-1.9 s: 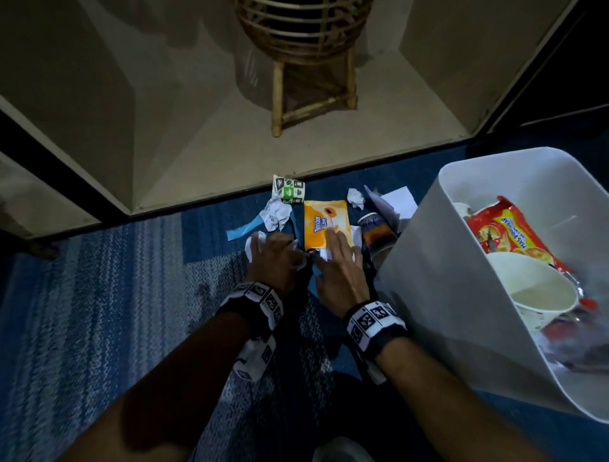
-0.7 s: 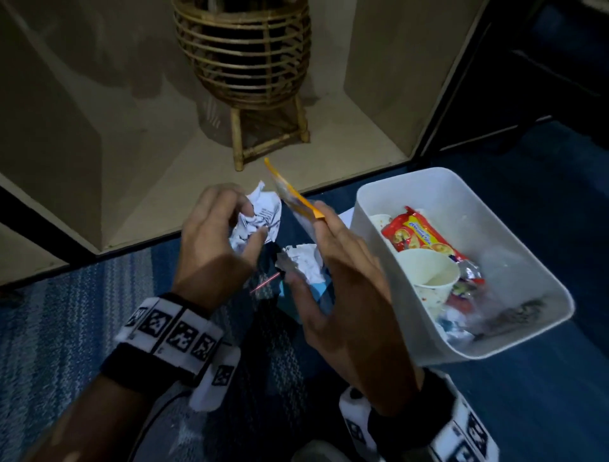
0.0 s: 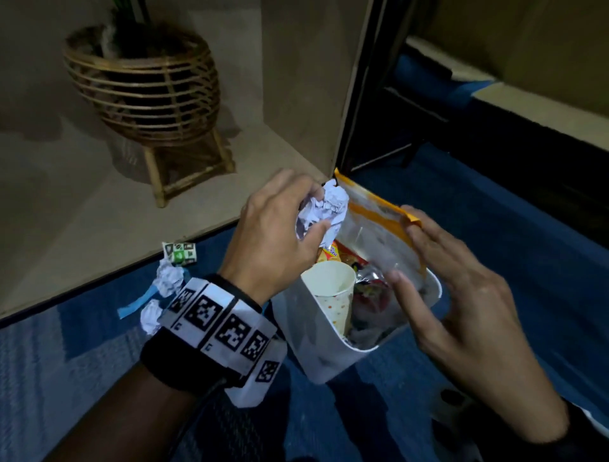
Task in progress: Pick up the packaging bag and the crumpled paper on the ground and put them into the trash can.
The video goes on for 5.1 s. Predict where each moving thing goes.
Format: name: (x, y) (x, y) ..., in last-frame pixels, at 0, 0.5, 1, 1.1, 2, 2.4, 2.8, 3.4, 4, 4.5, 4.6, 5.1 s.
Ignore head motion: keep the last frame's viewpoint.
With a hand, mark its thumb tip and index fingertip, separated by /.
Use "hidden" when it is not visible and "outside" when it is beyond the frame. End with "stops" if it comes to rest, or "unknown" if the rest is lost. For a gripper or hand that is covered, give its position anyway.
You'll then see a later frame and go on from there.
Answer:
orange packaging bag: (376, 224) (351, 246) (365, 240) stops
crumpled printed paper: (324, 211) (325, 250) stops
red straw: (182, 316) (182, 316) (182, 316) (182, 316) (182, 316) (198, 307) (199, 318) (162, 270) (273, 173) (336, 230) (337, 244) (345, 272)
large crumpled white paper: (224, 285) (224, 285) (224, 285) (224, 285) (224, 285) (225, 286) (226, 294) (214, 285) (294, 223) (381, 278) (371, 285) (359, 292)
left hand: (325, 223)/(319, 202) (342, 255)/(314, 266) (323, 241)/(320, 233) (324, 251)/(315, 260) (196, 317)/(203, 316) (201, 324)/(193, 326) (197, 331)/(186, 329) (153, 305)/(154, 310) (231, 205)/(247, 194) (296, 223)/(309, 221) (300, 231)/(315, 229) (327, 263)/(321, 276)
right hand: (391, 272)/(400, 224) (374, 292)/(370, 296) (379, 300)/(379, 269) (368, 307)/(368, 276) (220, 356)/(222, 329) (231, 320)/(215, 290) (233, 318)/(229, 300) (215, 308)/(229, 277) (288, 258)/(305, 213) (408, 304)/(392, 271) (399, 302)/(375, 280) (372, 304)/(374, 321)

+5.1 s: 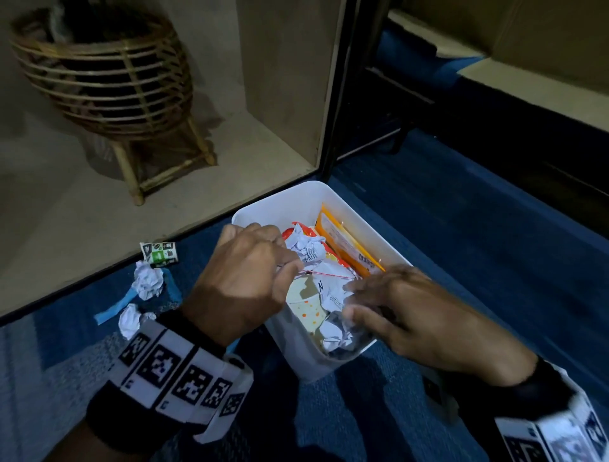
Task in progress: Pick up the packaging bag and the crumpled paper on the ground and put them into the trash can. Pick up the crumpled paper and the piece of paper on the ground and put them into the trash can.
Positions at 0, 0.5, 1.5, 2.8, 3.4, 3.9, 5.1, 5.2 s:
large crumpled white paper: (335, 295) (337, 300) (342, 309) stops
crumpled white paper ball: (133, 321) (135, 318) (138, 313) (127, 225) (292, 213) (312, 228) (329, 225) (328, 216)
blue paper sheet: (226, 327) (226, 327) (234, 302) (229, 244) (353, 219) (351, 214) (358, 244) (359, 247)
left hand: (301, 265)/(297, 277) (208, 228)/(221, 220) (161, 332)/(150, 305) (130, 230)/(134, 200) (276, 221)/(295, 189) (299, 231)/(319, 202) (335, 249)/(327, 255) (326, 242)/(325, 250)
right hand: (349, 308)/(354, 323) (263, 324)/(262, 277) (203, 359)/(189, 327) (227, 297)/(218, 266) (354, 270)/(343, 243) (351, 269)/(355, 258) (338, 278)/(334, 265) (345, 285)/(342, 256)

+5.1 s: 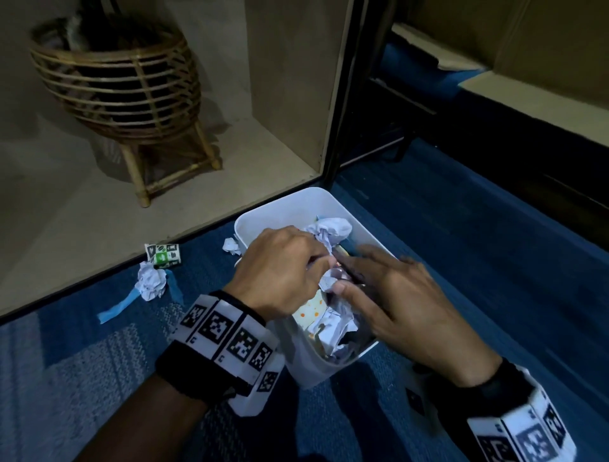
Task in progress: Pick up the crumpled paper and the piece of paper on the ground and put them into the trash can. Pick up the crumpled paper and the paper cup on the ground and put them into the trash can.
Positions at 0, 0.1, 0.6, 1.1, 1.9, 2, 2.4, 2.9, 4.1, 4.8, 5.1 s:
crumpled white paper ball: (150, 281) (150, 281) (150, 281) (150, 281) (151, 280) (152, 282) (158, 295) (143, 205) (331, 244) (365, 240) (365, 240)
blue and orange paper cup: (247, 273) (247, 273) (247, 273) (247, 273) (244, 269) (238, 273) (216, 289) (189, 268) (371, 241) (437, 248) (437, 248)
left hand: (334, 255)/(327, 261) (325, 248)/(324, 255) (197, 243)/(209, 240) (176, 323)/(175, 301) (166, 305)/(163, 283) (164, 299)/(163, 286) (164, 301)/(161, 297) (149, 223)/(130, 195) (336, 256)/(336, 239) (298, 232)/(306, 194) (239, 248)/(242, 217)
right hand: (337, 283)/(334, 270) (343, 291)/(341, 262) (171, 346)/(179, 295) (201, 337)/(212, 312) (249, 297)/(246, 268) (240, 301)/(244, 271) (214, 313)/(233, 279) (185, 294)/(226, 258) (362, 274)/(366, 242) (324, 284)/(340, 237) (228, 298)/(235, 259)

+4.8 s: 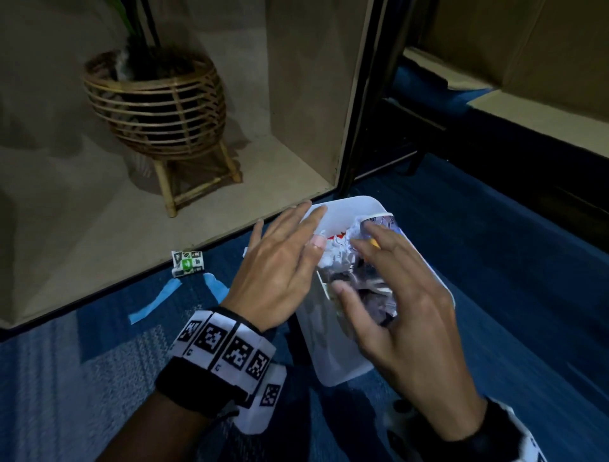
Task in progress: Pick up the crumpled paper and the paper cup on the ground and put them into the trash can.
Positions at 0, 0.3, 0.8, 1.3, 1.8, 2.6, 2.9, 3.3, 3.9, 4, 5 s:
short blue paper strip: (216, 287) (216, 287) (216, 287) (211, 281) (236, 294) (369, 214) (367, 235) (364, 259) hidden hidden hidden
crumpled white tissue: hidden (285, 299) (285, 299) (289, 297) (271, 293) (408, 265) (413, 300) (419, 304) (419, 313) (412, 313) (438, 311)
left hand: (319, 237)/(326, 204) (263, 252)/(266, 225) (223, 330)/(222, 297) (235, 309)/(233, 286) (236, 298)/(235, 301) (361, 216)/(350, 228) (399, 276)/(387, 280) (419, 300)/(406, 303) (414, 309)/(367, 326) (407, 307)/(367, 327) (300, 277)/(321, 255)
right hand: (343, 283)/(357, 242) (257, 294)/(263, 261) (263, 326)/(270, 305) (291, 310)/(290, 287) (277, 297)/(274, 290) (418, 277)/(412, 264) (430, 303)/(421, 311) (422, 302)/(414, 332) (433, 311)/(432, 341) (425, 310)/(434, 346) (296, 297)/(301, 267)

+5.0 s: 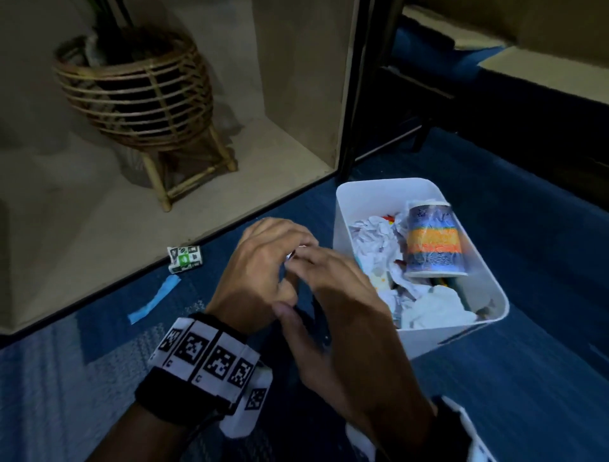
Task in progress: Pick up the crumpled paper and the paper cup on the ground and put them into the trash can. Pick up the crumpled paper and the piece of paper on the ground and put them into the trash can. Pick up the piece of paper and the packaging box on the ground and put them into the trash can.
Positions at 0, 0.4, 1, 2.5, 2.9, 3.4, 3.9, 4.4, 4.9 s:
small white paper wad: (251, 245) (251, 245) (251, 244) (378, 163) (402, 228) (401, 252) (411, 233) stops
folded white paper: (288, 242) (288, 242) (289, 240) (436, 194) (426, 263) (403, 275) (406, 281) stops
left hand: (294, 274)/(316, 248) (240, 269)/(251, 257) (260, 284)/(264, 261) (362, 248)/(368, 177) (397, 284)/(405, 246) (397, 278)/(400, 284) (363, 233)/(396, 235) (226, 255)/(242, 242) (170, 324)/(173, 307)
right hand: (286, 301)/(291, 266) (265, 285)/(272, 268) (272, 277)/(286, 254) (426, 251)/(468, 202) (410, 284)/(423, 289) (407, 295)/(421, 328) (422, 268)/(419, 272) (242, 284)/(250, 261) (195, 276)/(193, 267)

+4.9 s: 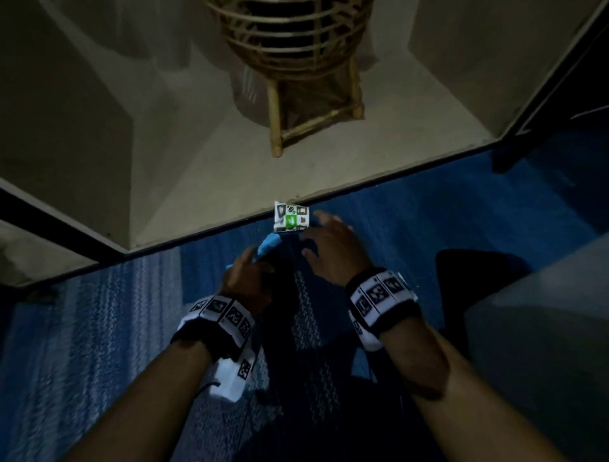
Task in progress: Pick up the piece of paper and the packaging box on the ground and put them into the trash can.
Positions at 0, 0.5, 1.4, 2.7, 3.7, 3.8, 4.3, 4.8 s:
long blue paper strip: (265, 247) (262, 249) (576, 297) hidden hidden hidden hidden hidden
crushed green and white carton cup: (291, 217) (295, 224) outside hidden hidden hidden hidden hidden
white plastic trash can: (547, 333) (547, 333) (547, 333) (547, 333) (577, 341) (587, 346) (559, 332) (551, 331)
left hand: (266, 290)/(271, 271) (266, 281)/(261, 263) (465, 268)/(484, 269) outside (598, 263)/(576, 291) (578, 269)/(541, 308) (546, 289)/(520, 328) (546, 354)/(496, 357)
right hand: (306, 249)/(304, 235) (302, 250)/(298, 232) (605, 397)/outside outside unknown

